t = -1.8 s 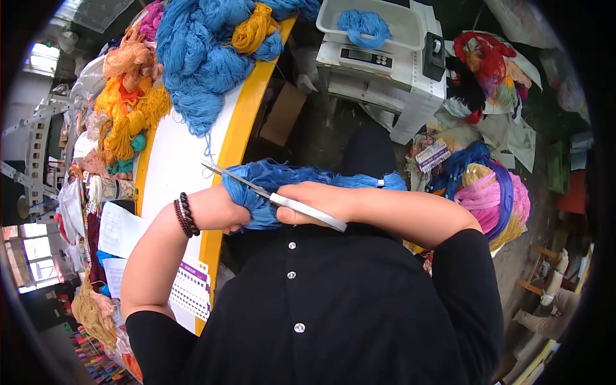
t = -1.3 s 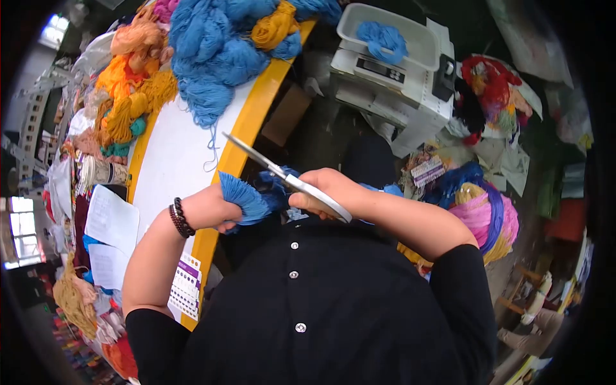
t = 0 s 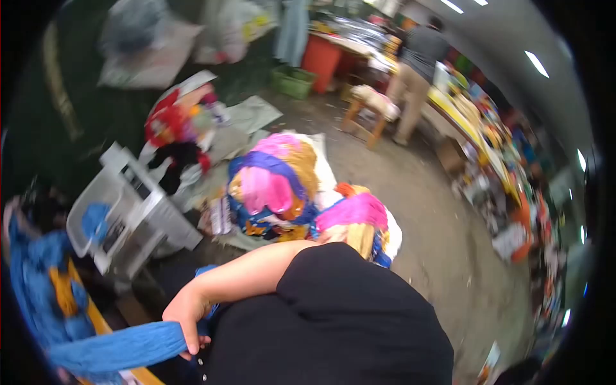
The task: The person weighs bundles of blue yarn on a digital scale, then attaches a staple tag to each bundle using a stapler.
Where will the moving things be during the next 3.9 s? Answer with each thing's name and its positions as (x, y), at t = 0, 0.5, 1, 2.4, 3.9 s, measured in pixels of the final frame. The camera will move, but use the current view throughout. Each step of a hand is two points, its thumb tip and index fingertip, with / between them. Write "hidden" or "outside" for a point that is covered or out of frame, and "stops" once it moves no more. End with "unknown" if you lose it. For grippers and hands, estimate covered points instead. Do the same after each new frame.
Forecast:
large blue yarn hank: (130, 348) (205, 309) (204, 326) (161, 278) (150, 257)
left hand: (23, 168)/(24, 171) (194, 163)/(200, 171) (159, 287)/(165, 291) (145, 340)/(147, 338) (182, 354)/(184, 356)
right hand: (199, 355)/(193, 358) (216, 338)/(213, 339) (219, 352)/(219, 352) (155, 297)/(146, 293) (119, 174)/(111, 181)

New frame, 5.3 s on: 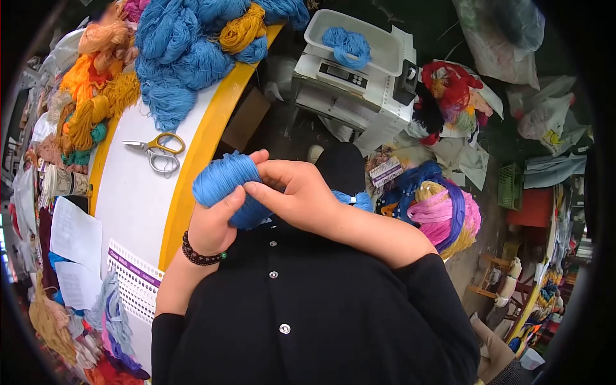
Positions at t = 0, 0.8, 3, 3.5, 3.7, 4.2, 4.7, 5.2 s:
large blue yarn hank: (229, 187) (217, 200) (227, 189) (241, 168) (250, 166) (260, 173) stops
left hand: (243, 186)/(253, 155) (129, 172)/(128, 182) (218, 179)/(223, 185) (224, 172)/(237, 159) (246, 162)/(259, 146) (260, 165)/(268, 152) (267, 160)/(274, 141) (263, 157)/(273, 155)
right hand: (253, 189)/(250, 180) (407, 170)/(404, 168) outside (354, 64)/(363, 51) (288, 134)/(287, 152) (311, 126)/(269, 153) (278, 165)/(274, 163) (286, 153)/(283, 159)

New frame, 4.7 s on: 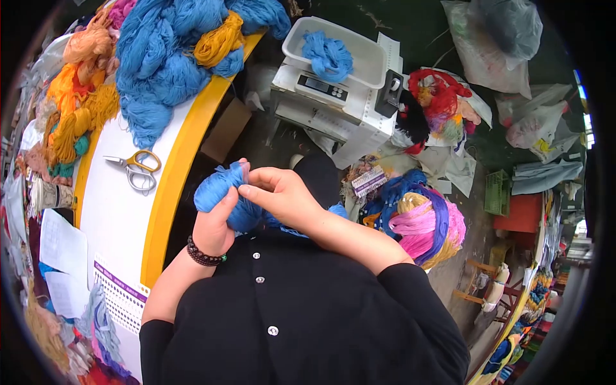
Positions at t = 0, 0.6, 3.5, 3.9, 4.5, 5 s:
large blue yarn hank: (226, 195) (224, 197) hidden (219, 189) (224, 211) (238, 203)
left hand: (232, 189)/(241, 166) (228, 185)/(239, 183) unknown
right hand: (245, 192)/(242, 189) (252, 181)/(250, 186) unknown

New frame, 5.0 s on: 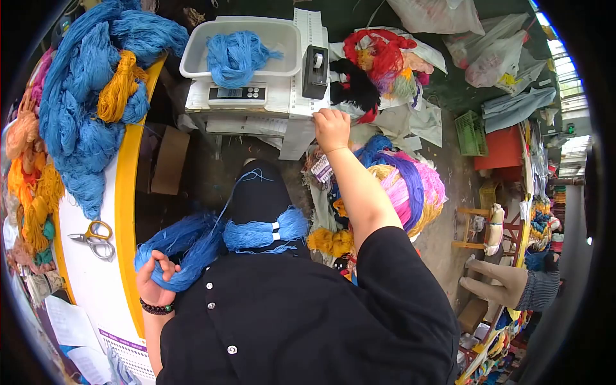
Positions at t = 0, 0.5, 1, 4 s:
left hand: (149, 260)/(158, 255) (151, 254)/(159, 250) (140, 260)/(149, 248) (164, 252)/(164, 260)
right hand: (317, 121)/(315, 117) (318, 124)/(317, 122) (265, 92)/(274, 66) outside

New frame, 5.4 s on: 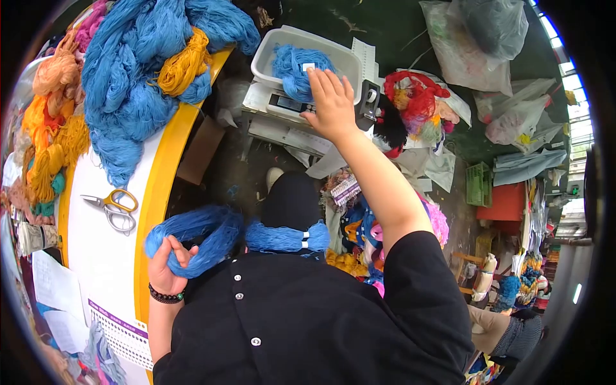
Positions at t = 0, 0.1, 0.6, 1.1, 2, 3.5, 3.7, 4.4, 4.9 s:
large blue yarn hank: (193, 241) (193, 239) (180, 247) (160, 270) (171, 273) hidden hidden (198, 243) (195, 251)
small blue yarn bundle: (299, 70) (299, 70) (320, 45) (184, 256) (197, 254) hidden hidden (302, 71) (302, 71)
small white numbered label: (308, 67) (301, 67) outside (152, 213) (176, 225) hidden hidden (325, 58) (318, 61)
left hand: (163, 238)/(173, 246) (165, 237)/(175, 246) (160, 243)/(171, 232) (167, 267)/(169, 236) (182, 265)/(189, 241) unknown
right hand: (307, 114)/(312, 71) (303, 111)/(303, 71) (345, 0)/outside (176, 268)/(158, 200) (188, 265)/(185, 215) unknown

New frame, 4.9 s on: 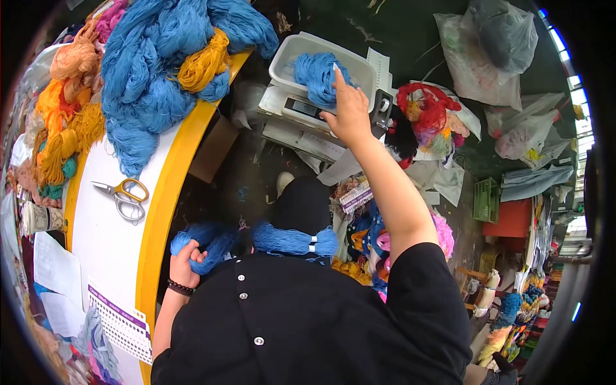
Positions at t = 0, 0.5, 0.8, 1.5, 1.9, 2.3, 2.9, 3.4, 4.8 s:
large blue yarn hank: (202, 245) (206, 239) (194, 248) (164, 281) (178, 301) (182, 285) (182, 283) (177, 282) (188, 276)
small blue yarn bundle: (319, 77) (325, 75) (331, 66) (217, 320) (228, 333) (233, 292) (235, 302) (237, 305) (240, 271)
small white numbered label: (335, 67) (315, 72) (349, 16) (151, 239) (189, 281) (249, 306) (239, 284) (234, 294) (235, 264)
left hand: (191, 241)/(195, 246) (193, 238)/(196, 243) (161, 248)/(174, 248) (188, 302)/(177, 215) (224, 327)/(224, 314) (223, 291)/(221, 278) (225, 292)/(220, 288) (222, 301)/(220, 289) (231, 270)/(233, 267)
right hand: (326, 115)/(340, 72) (324, 107)/(322, 72) (335, 44)/(339, 21) (231, 289)/(164, 242) (239, 330)/(199, 276) (260, 318)/(254, 297) (238, 299)/(224, 263) (239, 305)/(238, 273) (240, 271)/(236, 260)

